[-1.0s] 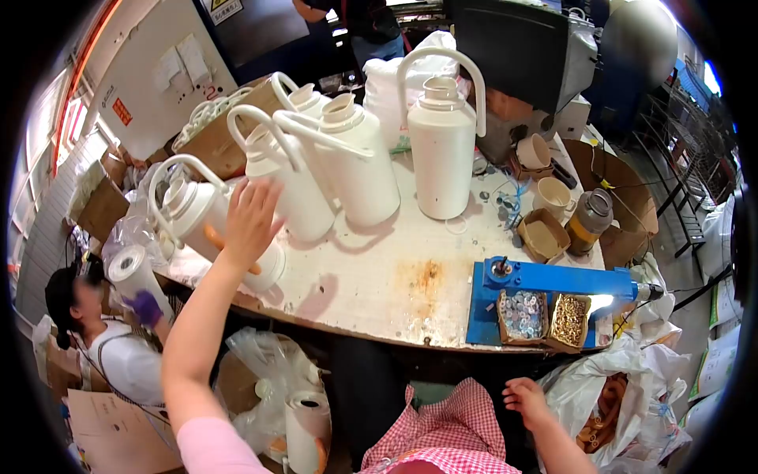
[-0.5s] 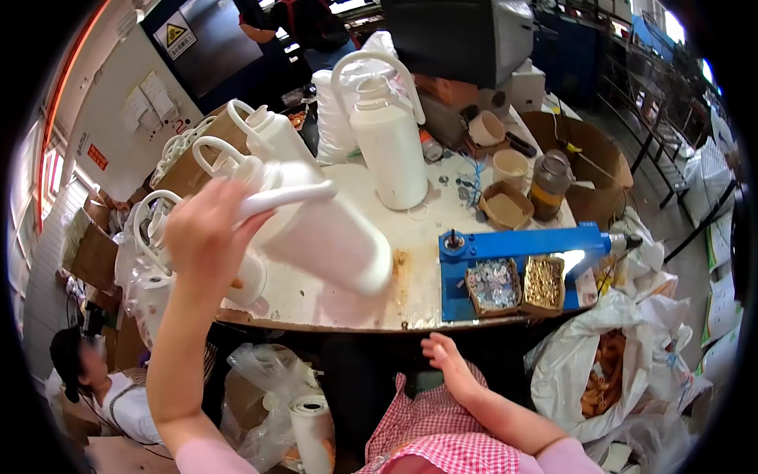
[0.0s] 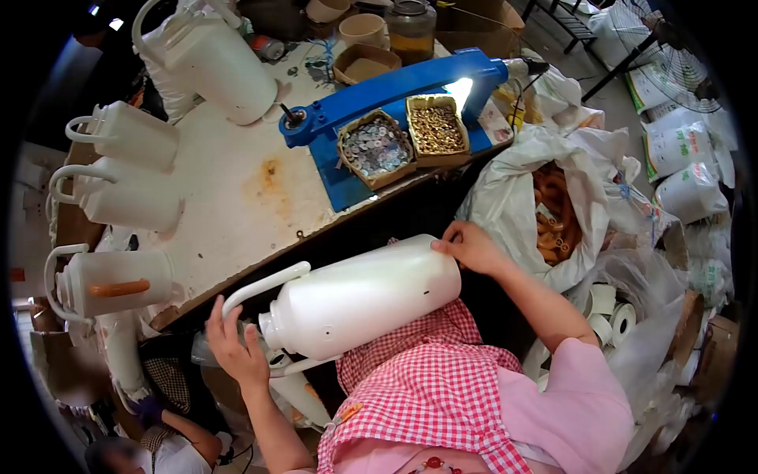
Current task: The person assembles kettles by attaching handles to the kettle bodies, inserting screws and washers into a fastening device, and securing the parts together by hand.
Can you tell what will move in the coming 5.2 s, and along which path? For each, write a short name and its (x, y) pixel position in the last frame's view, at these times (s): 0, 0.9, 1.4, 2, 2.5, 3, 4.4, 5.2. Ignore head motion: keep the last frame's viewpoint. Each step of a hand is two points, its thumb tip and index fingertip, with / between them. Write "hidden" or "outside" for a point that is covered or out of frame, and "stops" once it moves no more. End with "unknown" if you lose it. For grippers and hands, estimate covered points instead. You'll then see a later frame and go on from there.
white kettle body with loop handle: (361, 299) (355, 289) (357, 289) (348, 290) (351, 289) (354, 289) (349, 287) (223, 195)
left hand: (250, 323)/(238, 309) (284, 311)/(264, 293) (282, 312)/(262, 292) (278, 309)/(258, 288) (278, 305)/(260, 284) (278, 307)/(261, 284) (258, 296)/(256, 283) (130, 266)/(139, 249)
right hand: (435, 247)/(449, 247) (415, 124)/(417, 121) (418, 124)/(420, 119) (284, 103)/(281, 98) (278, 110)/(282, 104) (374, 150)/(373, 148) (290, 102)/(288, 102) (255, 132)/(255, 120)

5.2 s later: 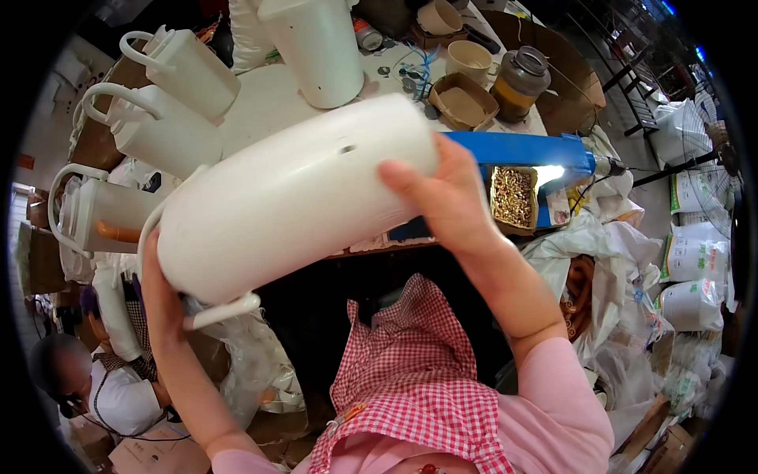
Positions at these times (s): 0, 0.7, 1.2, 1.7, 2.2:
white kettle body with loop handle: (296, 196) (437, 144) (449, 144) (478, 165) (481, 147)
left hand: (158, 233)/(171, 212) (308, 130)/(329, 126) (324, 124)/(346, 128) (401, 122)/(390, 92) (396, 132)/(394, 101)
right hand: (381, 162)/(377, 140) (553, 139)/(545, 124) (560, 139)/(551, 126) (550, 138)/(540, 132) (559, 314)/(573, 310)

